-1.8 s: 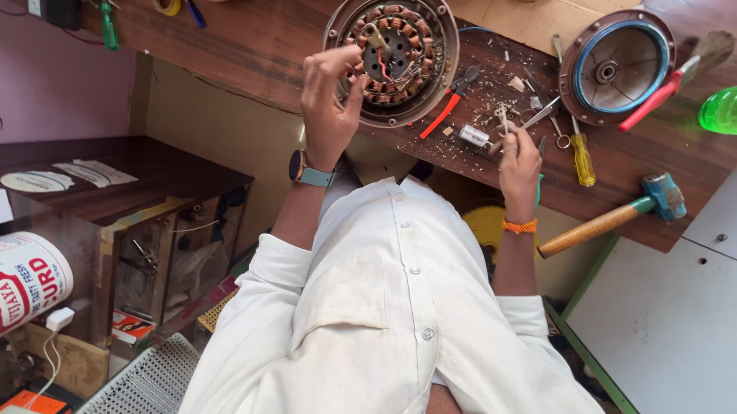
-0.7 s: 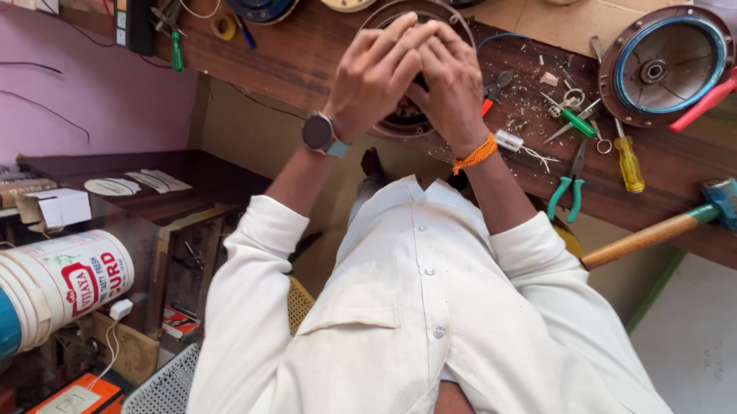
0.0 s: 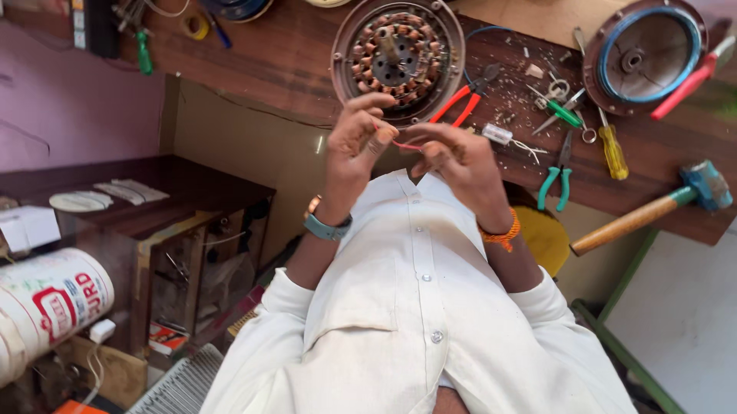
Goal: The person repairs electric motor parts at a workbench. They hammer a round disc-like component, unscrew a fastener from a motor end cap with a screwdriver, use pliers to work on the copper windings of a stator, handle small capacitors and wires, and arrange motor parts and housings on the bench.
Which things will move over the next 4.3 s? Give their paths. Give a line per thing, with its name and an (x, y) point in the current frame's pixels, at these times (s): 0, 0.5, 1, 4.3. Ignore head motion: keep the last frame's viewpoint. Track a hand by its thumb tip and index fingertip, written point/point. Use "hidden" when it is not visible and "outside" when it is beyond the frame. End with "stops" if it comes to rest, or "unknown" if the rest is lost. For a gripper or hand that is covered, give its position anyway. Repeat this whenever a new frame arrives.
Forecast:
copper-wound stator in brown housing: (397, 60) (397, 60) (397, 60) (402, 86)
teal-handled long-nose pliers: (558, 173) (558, 173) (558, 173) (413, 119)
short red wire: (403, 145) (356, 114) hidden hidden
left hand: (386, 137)/(389, 137) (380, 104)/(375, 97) (438, 159)/(445, 133) (388, 4)/(397, 3)
right hand: (432, 144)/(416, 133) (488, 148)/(483, 148) (481, 167)/(497, 129) (385, 130)/(402, 91)

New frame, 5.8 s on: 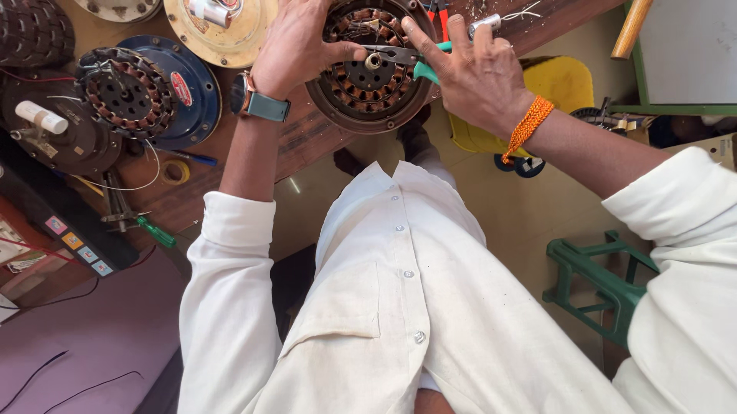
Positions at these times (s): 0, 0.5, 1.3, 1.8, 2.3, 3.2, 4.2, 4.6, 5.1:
copper-wound stator in brown housing: hidden (387, 45) (379, 43) (385, 45) (382, 42) (397, 37) (423, 12) stops
teal-handled long-nose pliers: (417, 60) (434, 50) (423, 29) (428, 24) (435, 23) (453, 17) (481, 14) (507, 46) (444, 31)
short yellowish wire: (375, 34) (375, 34) (375, 34) (375, 34) (375, 34) (375, 34) hidden hidden (285, 135)
right hand: (438, 63)/(408, 16) (449, 57)/(443, 1) (448, 27)/outside (439, 27)/outside (466, 23)/outside (460, 30)/outside (476, 42)/(478, 7) (539, 72)/(511, 24) (495, 36)/(490, 15)

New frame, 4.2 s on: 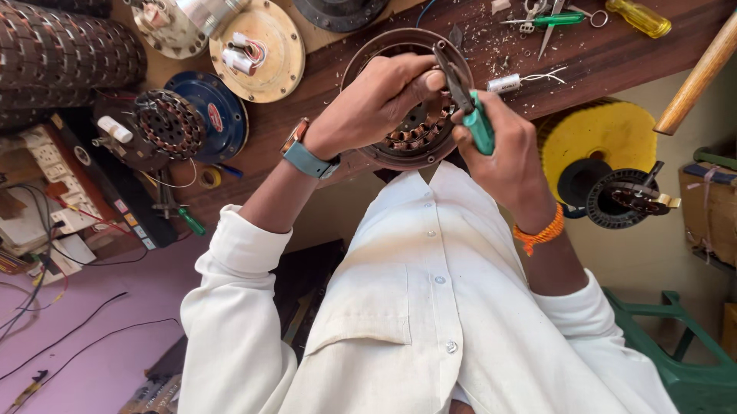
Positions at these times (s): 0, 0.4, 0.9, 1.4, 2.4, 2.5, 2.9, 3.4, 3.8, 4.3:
copper-wound stator in brown housing: (407, 99) (407, 99) (407, 99) (407, 100) (412, 88) (416, 88) (424, 89) (421, 81) (422, 69) (427, 61)
teal-handled long-nose pliers: (468, 103) (501, 128) (445, 101) (447, 100) (454, 72) (467, 66) (469, 64) (475, 69) (471, 77) (477, 63)
left hand: (437, 89)/(439, 88) (313, 40)/(335, 26) (281, 125)/(285, 113) (378, 107)/(355, 59) (408, 69)/outside (410, 63)/outside (424, 70)/(405, 1) (427, 55)/outside (427, 46)/outside (431, 45)/outside
right hand: (460, 128)/(465, 96) (531, 160)/(507, 108) (495, 113)/(494, 91) (484, 105)/(480, 85) (454, 94)/(454, 29) (453, 91)/(456, 23) (457, 83)/(473, 21) (453, 84)/(481, 36) (451, 88)/(490, 38) (478, 77)/(494, 41)

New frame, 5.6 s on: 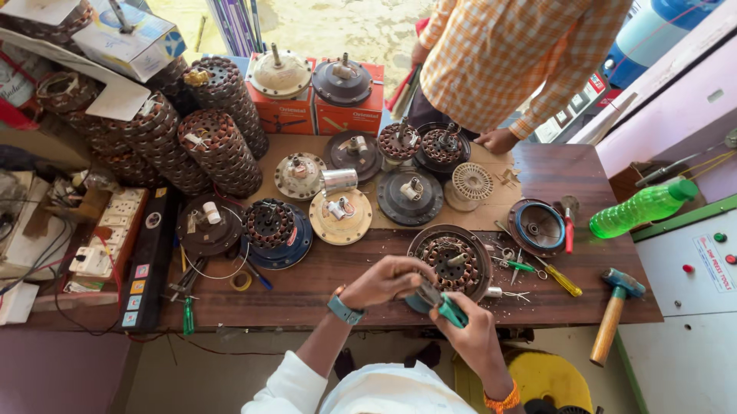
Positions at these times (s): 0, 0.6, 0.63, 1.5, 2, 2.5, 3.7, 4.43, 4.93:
copper-wound stator in brown housing: (449, 263) (449, 263) (449, 263) (449, 263) (449, 263) (449, 263) (447, 269) (543, 219) (622, 188)
teal-handled long-nose pliers: (443, 304) (541, 383) (557, 380) hidden hidden hidden (593, 287) stops
grey-blue plastic spool stand: (417, 299) (417, 299) (417, 299) (417, 299) (417, 299) (417, 299) (417, 299) (444, 277) (424, 287)
left hand: (422, 278)/(433, 280) (357, 296)/(369, 294) (350, 288)/(359, 287) (473, 377)/(480, 367) (520, 412)/(519, 375) outside (413, 266)/(407, 260) (460, 252)/(465, 254) (404, 292)/(392, 283)
right hand: (430, 315)/(439, 299) (542, 397)/(543, 355) (553, 388)/(559, 352) (508, 359)/(477, 364) (516, 384)/(503, 377) (479, 339)/(472, 337) (445, 322)/(454, 288) (541, 241)/(561, 229) unknown

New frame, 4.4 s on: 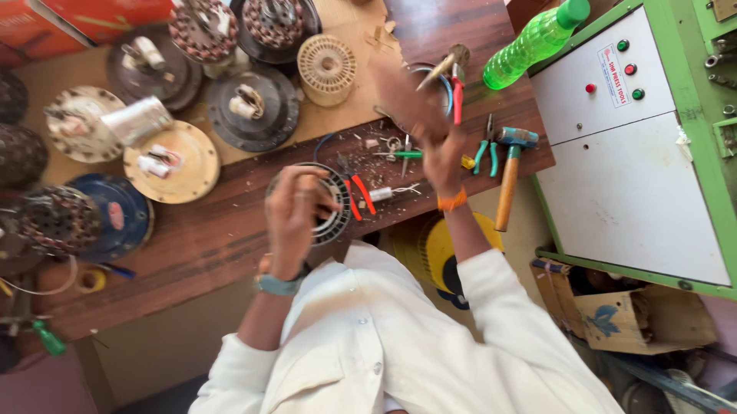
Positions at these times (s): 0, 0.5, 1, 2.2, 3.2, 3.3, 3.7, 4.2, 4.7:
copper-wound stator in brown housing: (409, 98) (498, 25) outside (653, 24) (537, 13) (537, 13) (538, 19) (633, 98) (446, 199)
grey-blue plastic spool stand: (311, 205) (308, 208) (312, 197) (263, 225) (263, 225) (263, 225) (263, 225) (261, 222) (159, 265)
left hand: (308, 181)/(318, 179) (277, 231)/(265, 222) (276, 217)/(266, 202) (181, 309)/(196, 301) (287, 312)/(282, 309) (287, 311)/(282, 308) (264, 299)/(264, 301) (242, 241)/(216, 230) (112, 283)/(95, 274)

